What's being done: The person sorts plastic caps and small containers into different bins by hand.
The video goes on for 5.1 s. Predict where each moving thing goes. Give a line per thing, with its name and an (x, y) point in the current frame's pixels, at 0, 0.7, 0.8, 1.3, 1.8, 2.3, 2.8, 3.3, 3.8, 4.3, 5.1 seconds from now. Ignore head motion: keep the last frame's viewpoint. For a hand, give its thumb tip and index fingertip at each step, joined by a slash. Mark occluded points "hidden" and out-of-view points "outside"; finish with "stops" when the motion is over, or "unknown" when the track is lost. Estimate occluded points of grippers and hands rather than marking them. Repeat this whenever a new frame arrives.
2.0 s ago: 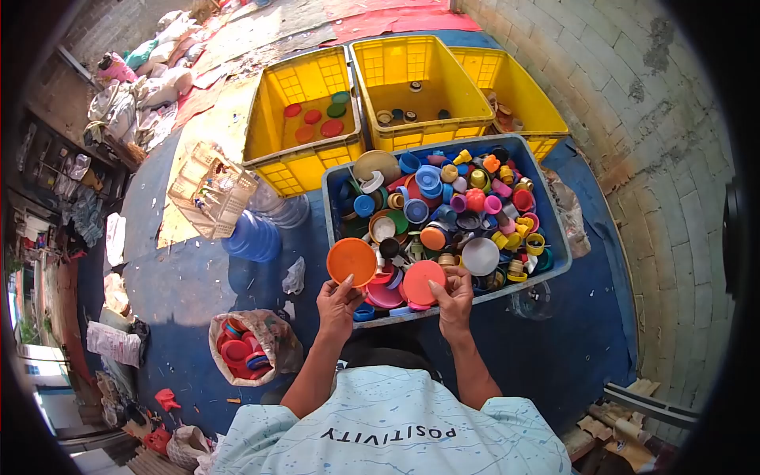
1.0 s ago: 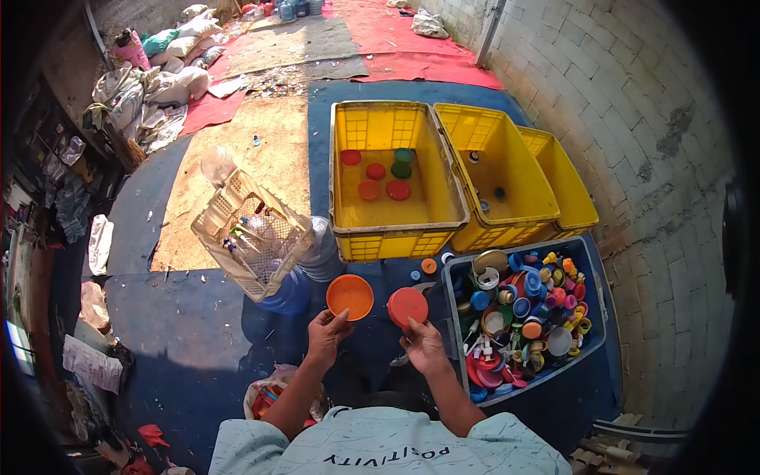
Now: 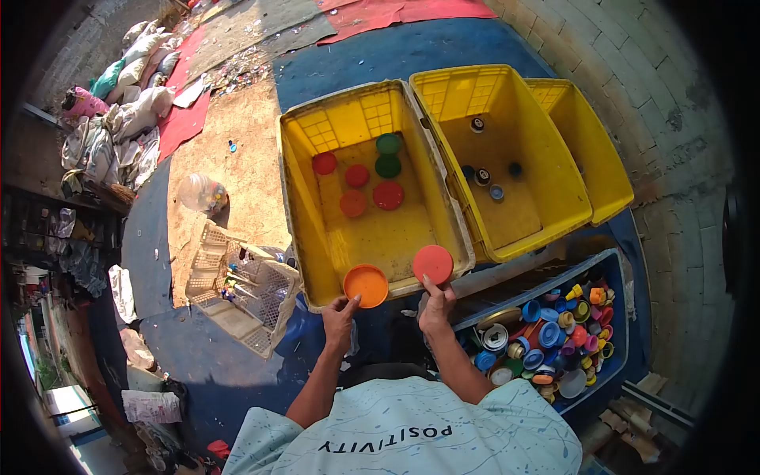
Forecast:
orange round lid: (366, 286) (375, 283) (376, 279) (377, 245) (373, 228) (381, 236) stops
coral pink round lid: (432, 265) (458, 253) (460, 253) (431, 245) (395, 219) stops
blue plastic cap: (484, 361) (484, 361) (484, 361) (484, 361) (484, 361) (484, 361) (484, 361) (484, 361) (484, 361) (490, 357) (490, 407)
left hand: (356, 297)/(356, 300) (360, 290)/(362, 295) (360, 289)/(362, 292) (369, 249)/(371, 253) (361, 236)/(365, 246) (370, 336)/(376, 336) (374, 429)/(377, 429) (471, 439)/(470, 437) (501, 396)/(490, 391) (494, 373)/(491, 358) (483, 423)/(493, 411)
right hand: (426, 278)/(435, 266) (454, 263)/(457, 256) (457, 263)/(460, 259) (432, 252)/(443, 241) (410, 235)/(424, 229) (424, 324)/(438, 304) (440, 462)/(447, 453) (520, 457)/(525, 451) (583, 413)/(586, 404) (558, 420)/(562, 411) (543, 352)/(553, 338)

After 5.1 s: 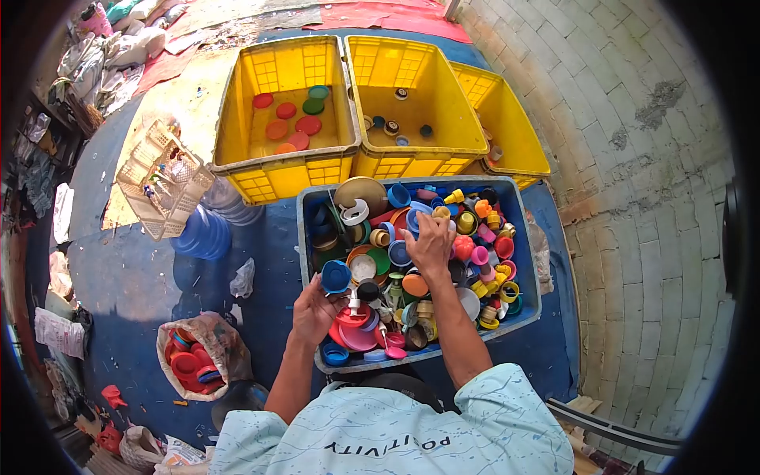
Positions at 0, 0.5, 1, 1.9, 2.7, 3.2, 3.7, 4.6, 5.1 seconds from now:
blue plastic cap: (335, 277) (361, 254) (434, 167) hidden hidden hidden hidden hidden hidden
translucent light blue cap: (418, 217) (442, 222) (467, 178) hidden hidden hidden hidden hidden hidden
bright pink dome cap: hidden hidden hidden (506, 273) (512, 269) (516, 266) (520, 302) (500, 278) (566, 329)
dark teal cap: hidden hidden hidden hidden hidden hidden (436, 269) (443, 314) (479, 316)
small blue and white cap: hidden hidden hidden hidden hidden (481, 270) (481, 270) (487, 272) (568, 311)
left hand: (317, 280)/(333, 272) (352, 257)/(357, 254) (432, 166)/(433, 171) (429, 270)/(429, 264) (429, 320)/(427, 315) (440, 296)/(427, 292) (447, 269)/(422, 258) (448, 322)/(431, 303) (482, 323)/(476, 304)
right hand: (408, 233)/(419, 216) (448, 221)/(450, 215) (479, 177)/(477, 177) (517, 258)/(513, 251) (479, 269)/(498, 246) (518, 269)/(514, 258) (530, 299)/(521, 288) (492, 276)/(491, 275) (577, 315)/(570, 312)

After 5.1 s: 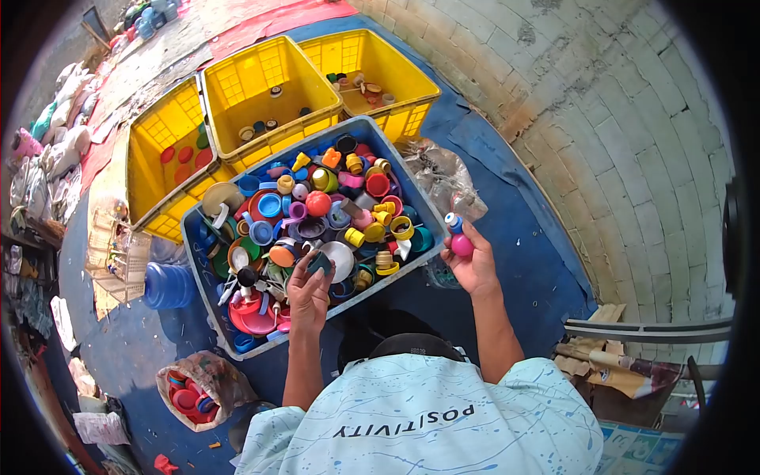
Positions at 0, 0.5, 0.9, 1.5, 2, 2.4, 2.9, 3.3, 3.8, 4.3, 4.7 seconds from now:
bright pink dome cap: (462, 245) (473, 233) (468, 172) (417, 67) hidden hidden hidden hidden hidden hidden hidden
dark teal cap: (318, 265) (408, 229) (440, 158) (433, 69) hidden hidden hidden hidden hidden hidden hidden
small blue and white cap: (452, 222) (470, 211) (464, 155) (425, 71) hidden hidden hidden hidden hidden hidden hidden
white spray pump: hidden hidden hidden hidden hidden hidden hidden hidden hidden (259, 276) (273, 261)
left hand: (319, 271)/(315, 253) (410, 236)/(405, 221) (441, 156)/(438, 158) (415, 68)/(412, 72) (355, 241)/(360, 240) (308, 303)/(326, 309) (243, 365)/(253, 365) (248, 355)/(253, 354) (215, 325)/(222, 324) (231, 280)/(239, 289) (249, 303)/(251, 304)
right hand: (468, 223)/(459, 222) (482, 213)/(470, 212) (471, 156)/(464, 157) (444, 75)/(436, 76) (462, 180)/(455, 180) (427, 162)/(424, 157) (317, 300)/(315, 294) (277, 328)/(278, 315) (272, 316)/(276, 313) (276, 283)/(275, 276) (282, 282)/(278, 281)

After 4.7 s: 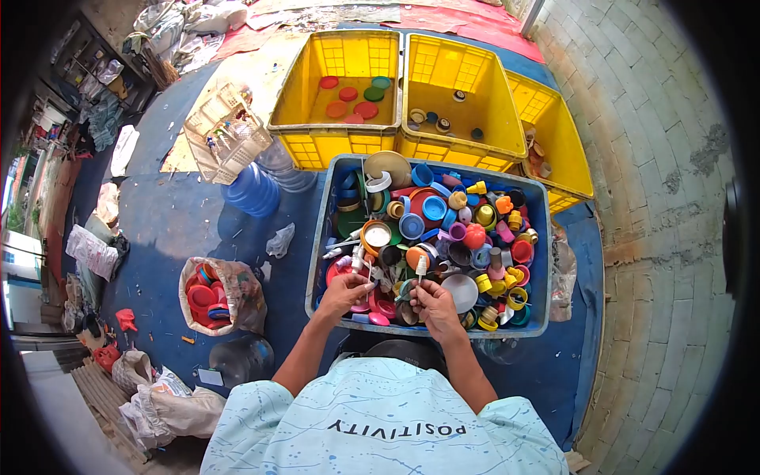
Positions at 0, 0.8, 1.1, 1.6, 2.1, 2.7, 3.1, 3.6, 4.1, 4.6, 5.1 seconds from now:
white spray pump: (422, 265) (368, 292) (369, 285) (402, 254) (414, 244) (433, 283) (416, 275) (350, 287) (227, 284) (211, 228) (222, 138)
orange spray pump: hidden (306, 281) (303, 275) (360, 243) (373, 246) (390, 250) (381, 258) (304, 286) (179, 286) (174, 238) (183, 153)
pale green pump head: hidden hidden hidden (382, 293) (404, 297) (418, 286) (411, 289) (333, 305) (178, 299) (172, 245) (180, 150)
left hand: (373, 285)/(372, 285) (339, 316)/(338, 316) (334, 311)/(333, 312) (369, 301)/(366, 299) (397, 319)/(397, 312) (418, 314)/(414, 302) (412, 318)/(409, 310) (344, 333)/(342, 329) (186, 322)/(188, 318) (175, 266)/(177, 263) (180, 163)/(184, 161)
right hand: (418, 288)/(414, 284) (388, 288)/(389, 289) (388, 280)/(389, 279) (406, 275)/(402, 279) (423, 266)/(420, 270) (425, 309)/(427, 306) (419, 306)/(415, 303) (344, 319)/(340, 316) (207, 308)/(208, 307) (193, 242)/(194, 243) (206, 139)/(207, 143)

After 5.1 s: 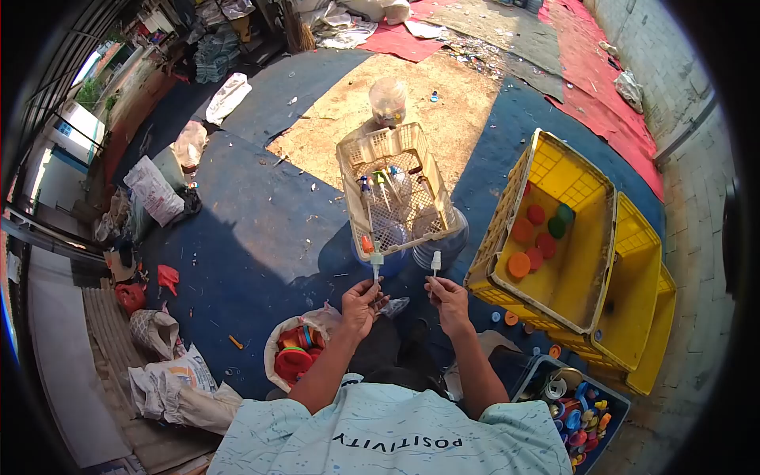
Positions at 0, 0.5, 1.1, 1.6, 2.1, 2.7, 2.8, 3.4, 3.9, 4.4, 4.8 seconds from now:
white spray pump: (436, 261) (411, 207) (396, 166) hidden hidden hidden hidden hidden hidden hidden hidden
orange spray pump: (367, 243) (384, 187) (385, 166) hidden hidden hidden hidden hidden hidden hidden hidden
pale green pump head: (376, 259) (390, 189) hidden hidden hidden hidden hidden hidden hidden hidden hidden
translucent white round lid: (548, 473) (548, 473) (548, 473) (548, 473) (548, 473) (548, 473) (548, 473) (548, 473) (548, 473) (544, 472) (567, 474)
left hand: (376, 285)/(380, 280) (390, 203)/(392, 204) (393, 207)/(392, 211) (407, 216)/(409, 218) (512, 400)/(511, 395) outside outside outside outside outside/(522, 473) (525, 450)/(523, 442)
right hand: (433, 279)/(428, 280) (408, 209)/(406, 213) (410, 212)/(414, 216) (460, 265)/(465, 263) outside outside outside outside outside/(564, 473) outside/(561, 469) outside/(584, 472)

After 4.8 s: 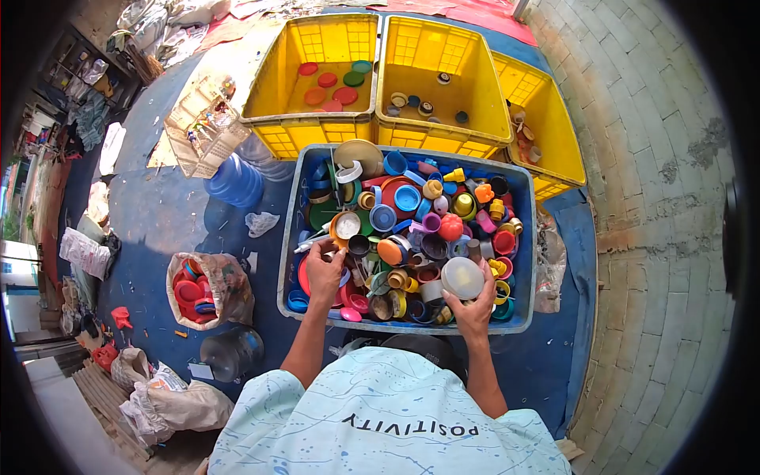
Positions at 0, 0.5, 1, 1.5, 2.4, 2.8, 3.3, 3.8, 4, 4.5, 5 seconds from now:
translucent white round lid: (462, 278) (470, 274) (448, 273) (439, 272) (455, 276) (423, 268) (282, 202) (277, 131) (284, 107) (282, 91) hidden
yellow-orange round lid: (343, 229) (346, 232) (340, 238) (347, 238) (371, 285) (353, 259) (275, 206) (285, 141) (296, 117) (294, 86) (294, 86)
left hand: (343, 251)/(333, 241) (353, 255)/(335, 207) (356, 253)/(323, 213) (376, 263)/(325, 216) (358, 302)/(380, 272) (329, 271)/(352, 249) (220, 196)/(243, 187) (233, 129)/(250, 121) (246, 105)/(263, 100) (232, 121)/(246, 119) (251, 197)/(264, 195)
right hand: (446, 294)/(487, 264) (461, 288)/(489, 263) (440, 291)/(466, 260) (434, 290)/(452, 257) (485, 274)/(445, 267) (451, 266)/(422, 257) (301, 203)/(292, 197) (291, 134)/(288, 131) (295, 109)/(293, 109) (292, 120)/(304, 121) (293, 224)/(296, 215)

